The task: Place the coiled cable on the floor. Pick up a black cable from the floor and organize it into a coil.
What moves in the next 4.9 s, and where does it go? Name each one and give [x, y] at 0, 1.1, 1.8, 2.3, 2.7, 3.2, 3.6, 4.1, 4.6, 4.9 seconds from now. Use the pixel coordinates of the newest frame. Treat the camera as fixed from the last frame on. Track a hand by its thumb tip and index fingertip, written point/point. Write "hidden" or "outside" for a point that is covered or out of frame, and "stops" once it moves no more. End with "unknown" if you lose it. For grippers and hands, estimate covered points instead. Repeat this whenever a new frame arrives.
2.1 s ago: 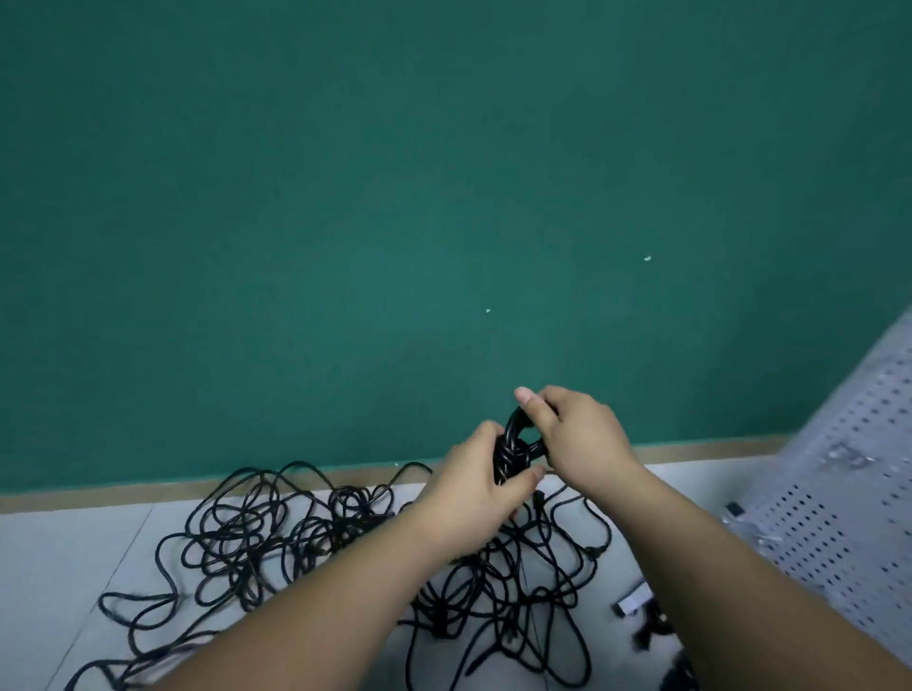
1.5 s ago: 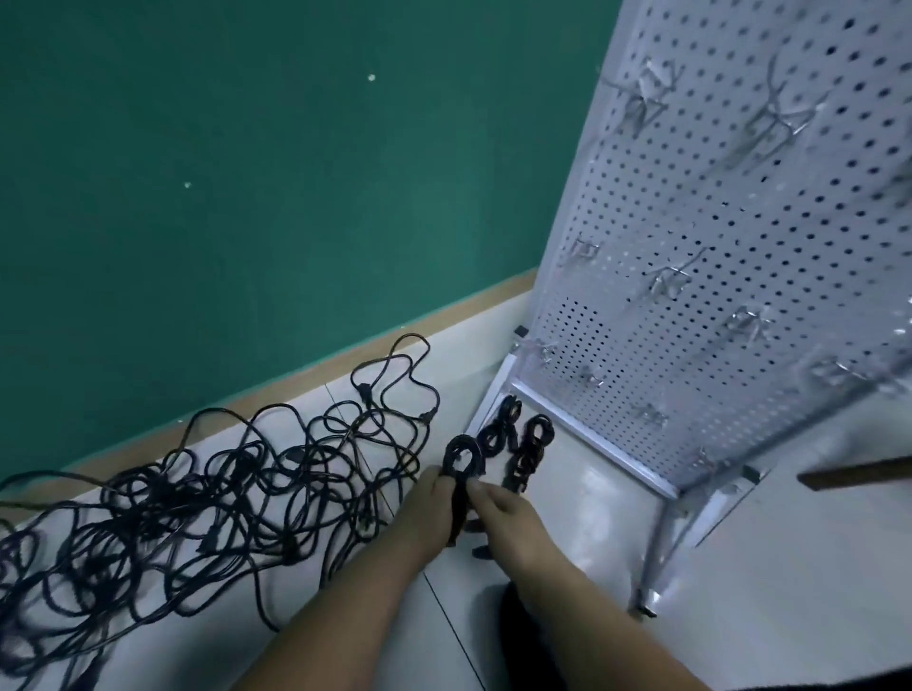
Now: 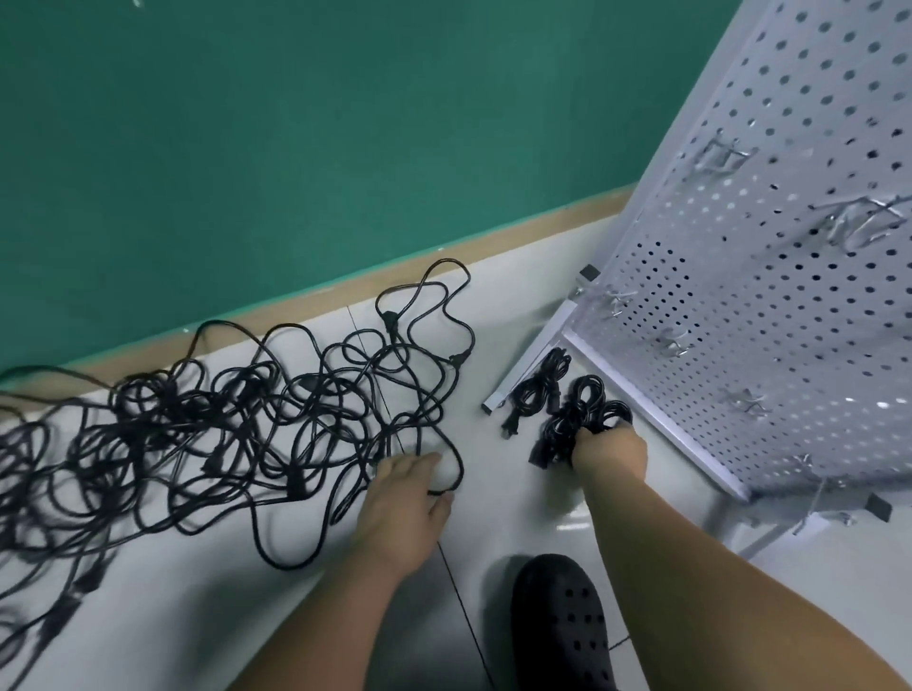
bundled black power cable: [601, 423] [524, 478] hidden hidden hidden hidden hidden hidden hidden hidden
left hand: [447, 486]/[435, 445] [167, 603]/[133, 571] [69, 676]/[77, 653] outside unknown
right hand: [585, 433]/[606, 433] [229, 506]/[229, 460] [147, 564]/[130, 535] [44, 633]/[23, 602] outside unknown

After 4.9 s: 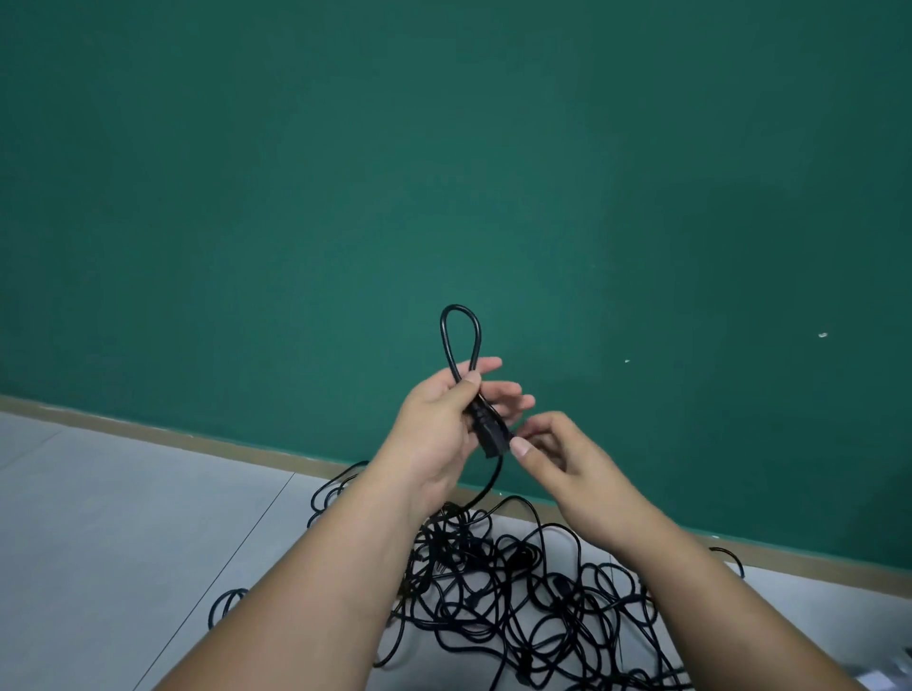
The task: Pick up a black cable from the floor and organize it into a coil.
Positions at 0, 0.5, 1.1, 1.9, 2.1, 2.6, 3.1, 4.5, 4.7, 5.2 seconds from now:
long black power cable: [473, 392] [438, 395] [550, 429] [553, 410] [562, 408] [567, 412] [578, 439] [573, 428] [571, 429] [560, 422]
left hand: [476, 377]/[499, 367] [427, 377]/[453, 368] [577, 446]/[563, 448] [552, 421]/[571, 423] [558, 415]/[576, 430] [560, 421]/[581, 423] [584, 458]/[600, 483] [560, 406]/[592, 452] [565, 419]/[597, 451] [566, 427]/[583, 446]
right hand: [512, 445]/[516, 438] [544, 424]/[536, 427] [577, 395]/[592, 385] [593, 372]/[577, 374] [605, 369]/[601, 372] [599, 371]/[600, 363] [594, 382]/[590, 378] [598, 374]/[597, 372] [600, 372]/[591, 371] [599, 370]/[576, 378]

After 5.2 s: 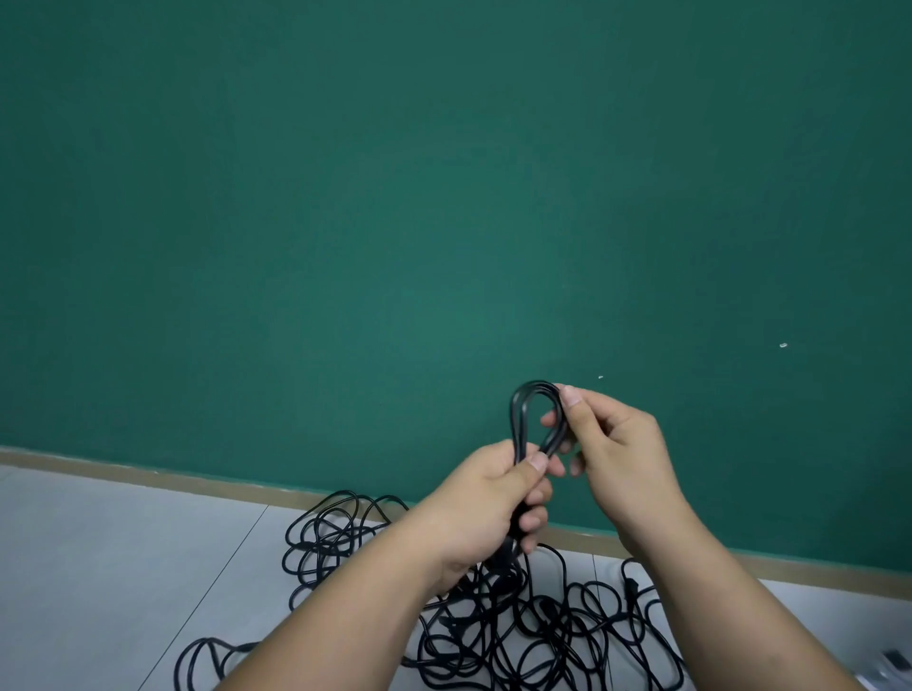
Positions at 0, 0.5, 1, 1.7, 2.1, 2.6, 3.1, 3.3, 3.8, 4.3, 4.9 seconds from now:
long black power cable: [530, 449] [374, 397] [469, 417] [482, 423] [531, 452] [548, 449] [526, 448] [462, 404] [310, 388] [418, 396] [539, 459]
left hand: [539, 451]/[556, 470] [377, 382]/[391, 381] [469, 414]/[486, 440] [485, 430]/[504, 446] [533, 456]/[541, 478] [560, 454]/[562, 480] [530, 457]/[542, 468] [477, 401]/[491, 404] [323, 380]/[331, 372] [423, 396]/[431, 400] [552, 466]/[553, 492]
right hand: [569, 391]/[547, 400] [462, 529]/[463, 541] [526, 418]/[510, 420] [544, 430]/[525, 443] [577, 396]/[570, 402] [570, 404]/[556, 396] [575, 390]/[544, 385] [530, 430]/[481, 467] [440, 544]/[448, 549] [547, 410]/[542, 402] [565, 400]/[565, 389]

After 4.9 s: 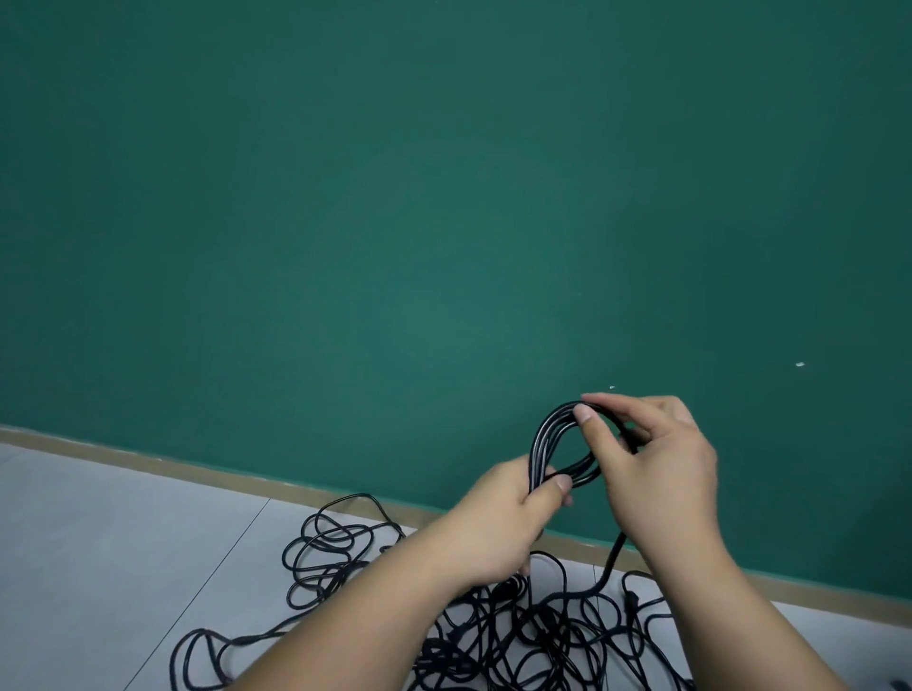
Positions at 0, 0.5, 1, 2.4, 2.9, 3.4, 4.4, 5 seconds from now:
long black power cable: [553, 467] [550, 468] [553, 475] [355, 374] [527, 459] [489, 423] [510, 436] [504, 444]
left hand: [566, 476]/[566, 502] [559, 476]/[562, 486] [561, 485]/[572, 501] [374, 376]/[386, 381] [541, 436]/[552, 470] [499, 435]/[512, 447] [542, 449]/[529, 454] [529, 454]/[546, 467]
right hand: [582, 410]/[583, 398] [583, 409]/[581, 415] [587, 417]/[566, 400] [520, 453]/[511, 450] [552, 431]/[569, 411] [553, 448]/[544, 457] [567, 421]/[563, 424] [542, 437]/[545, 448]

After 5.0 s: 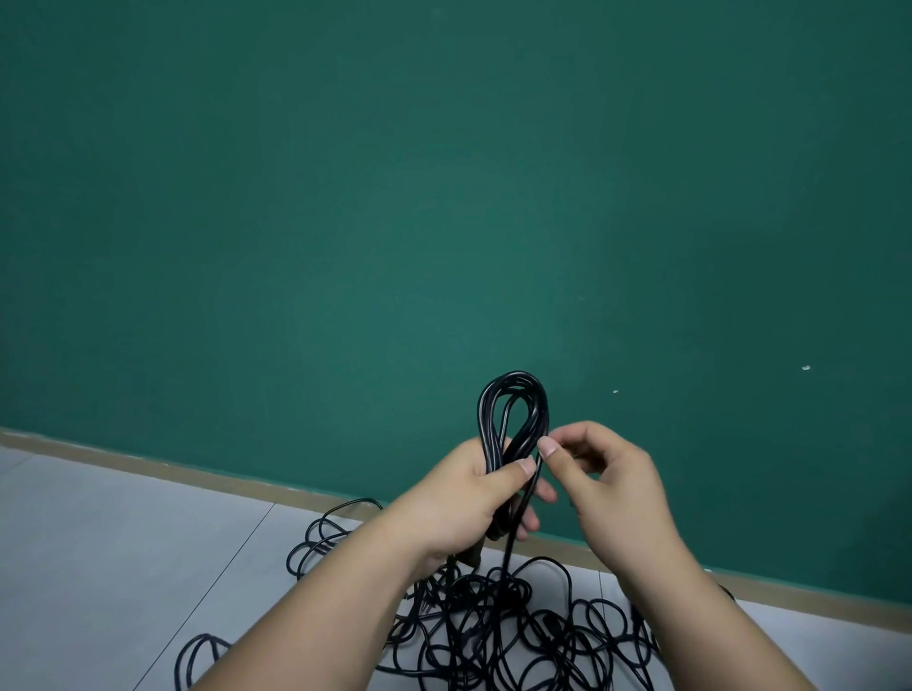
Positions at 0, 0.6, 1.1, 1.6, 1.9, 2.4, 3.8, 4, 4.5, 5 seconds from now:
long black power cable: [506, 449] [428, 397] [303, 377] [524, 457] [537, 486] [507, 442] [577, 489] [574, 494] [500, 440] [356, 388]
left hand: [531, 459]/[548, 472] [454, 394]/[462, 397] [330, 370]/[333, 378] [536, 427]/[548, 488] [548, 512]/[535, 532] [529, 452]/[527, 475] [588, 508]/[551, 493] [590, 512]/[577, 532] [530, 450]/[542, 469] [385, 371]/[389, 391]
right hand: [544, 442]/[547, 453] [493, 489]/[462, 538] [504, 516]/[497, 519] [573, 423]/[582, 414] [559, 433]/[572, 425] [558, 447]/[544, 445] [592, 412]/[606, 473] [590, 409]/[625, 464] [571, 420]/[529, 435] [471, 559]/[487, 573]

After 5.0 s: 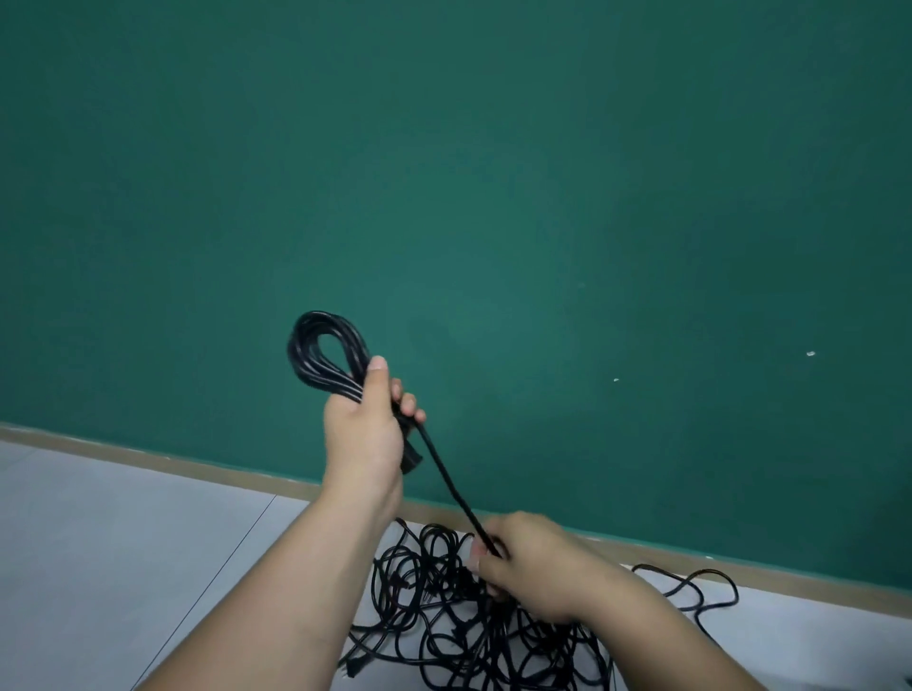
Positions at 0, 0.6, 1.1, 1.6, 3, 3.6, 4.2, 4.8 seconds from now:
long black power cable: [349, 379] [474, 404] [524, 469] [523, 471] [545, 460] [562, 475] [549, 475] [374, 367]
left hand: [378, 362]/[383, 382] [501, 400]/[486, 449] [552, 512]/[549, 484] [547, 514]/[548, 497] [564, 474]/[574, 496] [585, 515]/[589, 503] [561, 502]/[559, 510] [407, 360]/[407, 377]
right hand: [469, 551]/[486, 565] [568, 409]/[557, 400] [550, 436]/[563, 424] [550, 445]/[560, 425] [598, 392]/[562, 407] [588, 389]/[577, 423] [582, 399]/[557, 414] [507, 547]/[506, 568]

